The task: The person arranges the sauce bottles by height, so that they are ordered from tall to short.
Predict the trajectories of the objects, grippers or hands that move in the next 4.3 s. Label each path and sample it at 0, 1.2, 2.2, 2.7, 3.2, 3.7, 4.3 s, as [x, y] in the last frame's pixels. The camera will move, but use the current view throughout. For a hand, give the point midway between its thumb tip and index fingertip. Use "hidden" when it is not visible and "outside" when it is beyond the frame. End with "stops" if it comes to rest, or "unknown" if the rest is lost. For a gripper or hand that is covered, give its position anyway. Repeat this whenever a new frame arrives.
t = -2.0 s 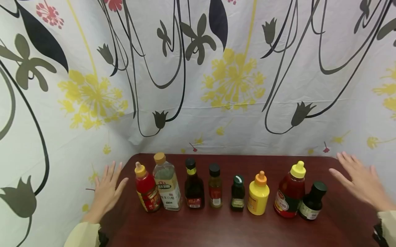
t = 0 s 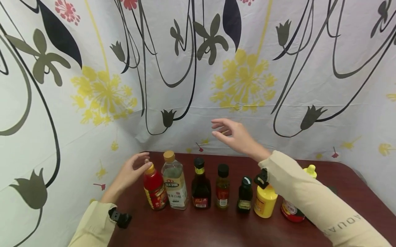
clear vinegar bottle with tan cap: [174, 181] [174, 181] [174, 181] [176, 169] [182, 156] stops
left hand: [154, 158] [158, 164] stops
right hand: [215, 127] [168, 157] [168, 159] [171, 145] [178, 135] stops

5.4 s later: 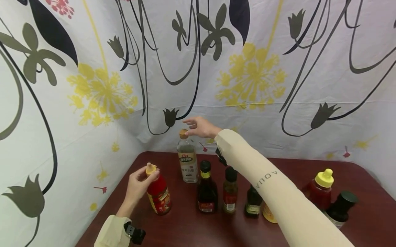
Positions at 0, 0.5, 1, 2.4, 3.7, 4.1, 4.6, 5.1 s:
red squeeze bottle with orange cap: [158, 191] [158, 191] [158, 191] [162, 192] [191, 170] [194, 169] [203, 161] [209, 160]
left hand: [161, 169] [160, 170] [160, 170] [167, 167] [196, 146] [203, 145] [209, 145] [214, 143]
right hand: [187, 128] [199, 111] [236, 116] [324, 176] stops

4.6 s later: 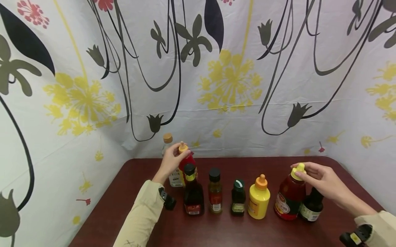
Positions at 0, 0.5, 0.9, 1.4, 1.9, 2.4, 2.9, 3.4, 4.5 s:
red squeeze bottle with orange cap: [186, 163] [193, 163] stops
left hand: [192, 147] [198, 146] [198, 144] [200, 144] [200, 144] [200, 142] [197, 138] [198, 146] [199, 170]

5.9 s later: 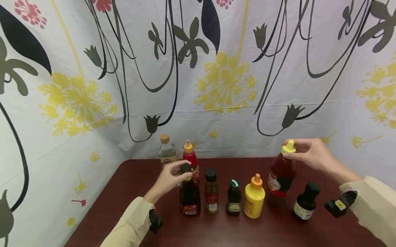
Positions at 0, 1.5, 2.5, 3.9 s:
large dark red squeeze bottle with yellow cap: [282, 171] [216, 152] [205, 161] [209, 161]
right hand: [286, 149] [215, 134] [205, 146] [218, 134]

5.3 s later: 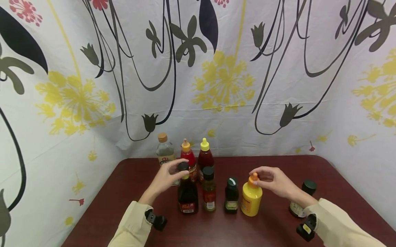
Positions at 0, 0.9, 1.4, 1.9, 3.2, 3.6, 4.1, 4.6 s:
dark soy sauce bottle with yellow neck band: [187, 190] [191, 178] [195, 175] [201, 173] [226, 165] stops
left hand: [192, 166] [197, 154] [202, 152] [210, 150] [233, 146] stops

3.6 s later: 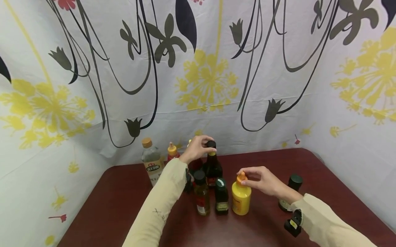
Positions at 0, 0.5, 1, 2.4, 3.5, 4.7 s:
slim brown sauce bottle with black cap and red label: [202, 193] [202, 193] [202, 193] [202, 193] [202, 193] [206, 177]
left hand: [219, 146] [220, 145] [220, 145] [213, 143] [207, 180] [212, 162]

